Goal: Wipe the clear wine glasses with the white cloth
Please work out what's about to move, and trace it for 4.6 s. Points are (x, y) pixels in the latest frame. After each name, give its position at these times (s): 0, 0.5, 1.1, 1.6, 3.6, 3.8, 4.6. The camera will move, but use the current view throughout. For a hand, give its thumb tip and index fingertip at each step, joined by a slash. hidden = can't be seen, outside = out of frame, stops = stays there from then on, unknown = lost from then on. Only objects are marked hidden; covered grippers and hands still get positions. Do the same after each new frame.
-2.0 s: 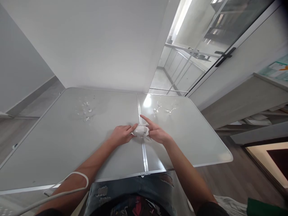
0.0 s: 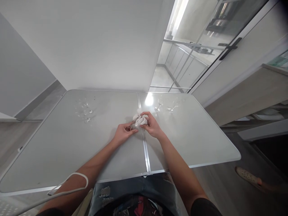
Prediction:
white cloth: (141, 121) (141, 124) (143, 117) (133, 119) (137, 121) (135, 128) (133, 129)
left hand: (139, 130)/(138, 124) (137, 131)/(135, 121) (136, 126)/(137, 123) (139, 128)/(138, 133) (129, 126)/(131, 129) (124, 120)/(125, 121) (128, 124)/(129, 118)
right hand: (140, 125)/(139, 115) (140, 130)/(138, 118) (154, 113)/(149, 117) (143, 121)/(139, 124) (134, 125)/(136, 120) (132, 127)/(133, 123) (132, 132)/(131, 126)

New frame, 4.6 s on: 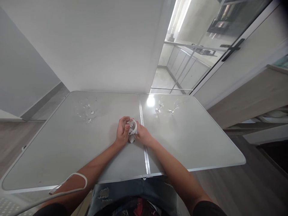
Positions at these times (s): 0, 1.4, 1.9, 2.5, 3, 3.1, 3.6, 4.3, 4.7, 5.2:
white cloth: (133, 130) (143, 121) (143, 121) (136, 124) (147, 122) (150, 121) (140, 128) (190, 120) (191, 120) (179, 125)
clear wine glass: (130, 126) (130, 123) (132, 124) (128, 123) (133, 123) (133, 121) (134, 124) (198, 108) (193, 110) (187, 109)
left hand: (128, 125)/(129, 119) (134, 128)/(129, 117) (135, 130)/(130, 118) (130, 126)/(126, 117) (131, 127)/(128, 117) (132, 126)/(126, 116) (136, 131)/(131, 118) (141, 137)/(138, 138) (140, 133)/(138, 132) (92, 119)/(72, 117)
right hand: (132, 133)/(131, 127) (141, 121)/(142, 120) (141, 121)/(141, 120) (135, 131)/(133, 117) unknown

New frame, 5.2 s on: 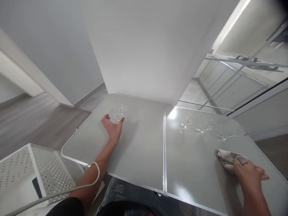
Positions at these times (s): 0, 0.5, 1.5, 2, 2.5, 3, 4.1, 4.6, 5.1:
white cloth: (210, 148) (189, 150) (151, 139) (154, 136) (153, 138) (157, 134) (170, 125) (159, 129) hidden
clear wine glass: (115, 116) (119, 116) (146, 137) (148, 137) (149, 137) (152, 135) (154, 129) (157, 133) (157, 131)
left hand: (124, 119)/(110, 114) (126, 117)/(119, 114) (147, 143)/(147, 133) (149, 143)/(149, 133) (149, 143)/(149, 135) (150, 141)/(149, 138) (149, 133)/(149, 137) (152, 136)/(154, 139) (153, 136)/(154, 140)

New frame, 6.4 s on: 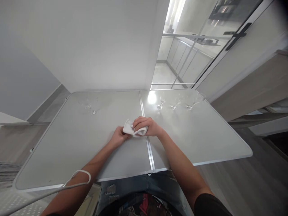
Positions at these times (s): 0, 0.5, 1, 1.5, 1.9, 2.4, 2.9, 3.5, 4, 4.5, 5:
white cloth: (134, 128) (136, 118) (130, 125) (130, 136) (131, 137) (133, 128) (130, 129) (130, 129) (131, 129) (136, 125) (140, 121)
clear wine glass: (133, 128) (135, 122) (134, 119) (125, 122) (125, 123) (123, 122) (116, 121) (117, 120) (118, 120) (118, 121) (125, 125)
left hand: (133, 133)/(130, 138) (131, 127)/(131, 132) (130, 132)/(131, 133) (125, 123)/(126, 116) (122, 126)/(123, 117) (120, 124)/(119, 115) (111, 119)/(115, 115) (111, 116)/(117, 116) (112, 117)/(118, 116) (122, 128)/(111, 117) (128, 132)/(117, 123)
right hand: (136, 135)/(135, 131) (143, 114)/(136, 119) (132, 119)/(131, 122) (125, 131)/(126, 131) (126, 133)/(129, 134) (131, 122)/(133, 127) (131, 133)/(126, 129) (130, 130)/(126, 128) (130, 132)/(127, 131) unknown

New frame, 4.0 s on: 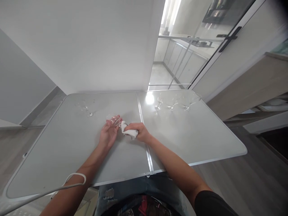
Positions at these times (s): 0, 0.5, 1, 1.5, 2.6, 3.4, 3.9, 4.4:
white cloth: (129, 130) (134, 126) (138, 122) (140, 125) (164, 125) (174, 130) (149, 127) (130, 115)
clear wine glass: (115, 122) (116, 123) (123, 127) (126, 128) (161, 114) (171, 117) (169, 116) (169, 116)
clear wine glass: (86, 109) (86, 109) (86, 109) (86, 109) (86, 109) (90, 109) (125, 115) (129, 118)
left hand: (110, 119)/(116, 118) (119, 130)/(109, 119) (126, 134)/(115, 125) (127, 134)/(121, 126) (92, 117)/(78, 116) (96, 108)/(91, 108) (126, 119)/(122, 113) (125, 122)/(126, 116)

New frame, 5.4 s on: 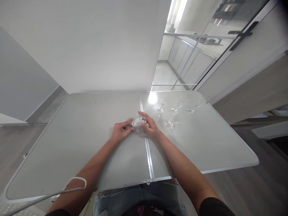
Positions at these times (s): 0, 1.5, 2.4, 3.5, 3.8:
white cloth: (139, 122) (140, 125) (141, 126) (146, 124) (146, 119)
clear wine glass: (135, 124) (137, 127) (137, 130) (138, 128) (136, 125)
left hand: (135, 129)/(132, 119) (136, 132)/(136, 123) (135, 132)/(141, 129) (133, 129)/(139, 126) (127, 122)/(135, 122)
right hand: (141, 125)/(139, 112) (143, 122)/(140, 120) (143, 125)/(141, 121) (145, 118)/(146, 119) (146, 117)/(146, 115)

